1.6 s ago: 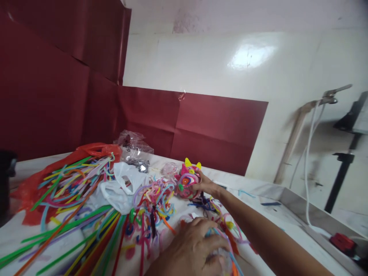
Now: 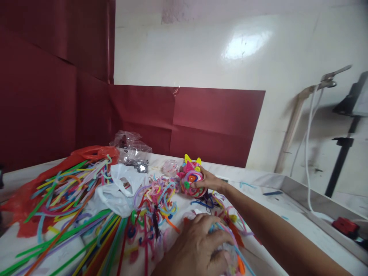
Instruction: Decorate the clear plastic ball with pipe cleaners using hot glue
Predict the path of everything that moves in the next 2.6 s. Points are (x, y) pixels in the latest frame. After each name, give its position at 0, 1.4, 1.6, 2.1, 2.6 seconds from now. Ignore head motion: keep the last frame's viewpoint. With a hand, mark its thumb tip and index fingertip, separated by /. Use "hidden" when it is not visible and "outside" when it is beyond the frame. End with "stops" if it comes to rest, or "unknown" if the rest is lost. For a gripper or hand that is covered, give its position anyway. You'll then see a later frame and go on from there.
clear plastic ball with pipe cleaner decorations: (225, 253) (222, 247) (223, 246) (219, 260) (224, 258)
pink-eared cat face ornament: (191, 181) (182, 186) (183, 186) (185, 183) (185, 183)
light blue pipe cleaner: (237, 247) (237, 247) (237, 247) (237, 247) outside
left hand: (230, 259)/(237, 250) (223, 257)/(233, 246) (225, 257)/(234, 247) (224, 249)/(236, 245) (221, 243)/(232, 240)
right hand: (191, 176)/(189, 173) (187, 181)/(184, 179) (189, 182)/(185, 179) (230, 210)/(226, 206) outside/(251, 273)

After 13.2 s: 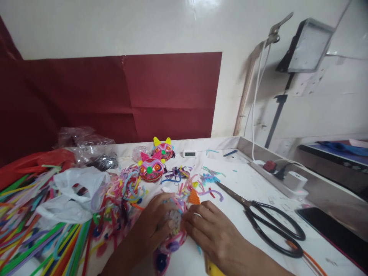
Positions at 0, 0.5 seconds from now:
right hand: (189, 235)/(182, 231) (194, 229)/(184, 226)

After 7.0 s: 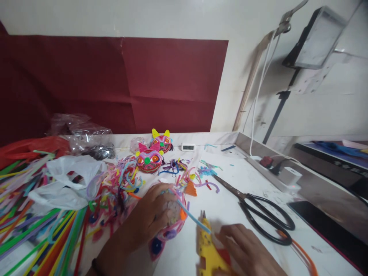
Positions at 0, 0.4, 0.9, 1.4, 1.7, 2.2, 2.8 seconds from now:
yellow hot glue gun: (210, 254) (206, 262) stops
light blue pipe cleaner: (193, 217) (189, 223) (184, 218) (182, 212) (180, 207) (173, 219) (176, 221)
right hand: (214, 273)/(214, 242) (195, 235)/(182, 222) (192, 234)/(182, 220) (188, 228)/(183, 224) (183, 223)/(180, 223) (181, 229)/(173, 220) (185, 223)/(176, 221)

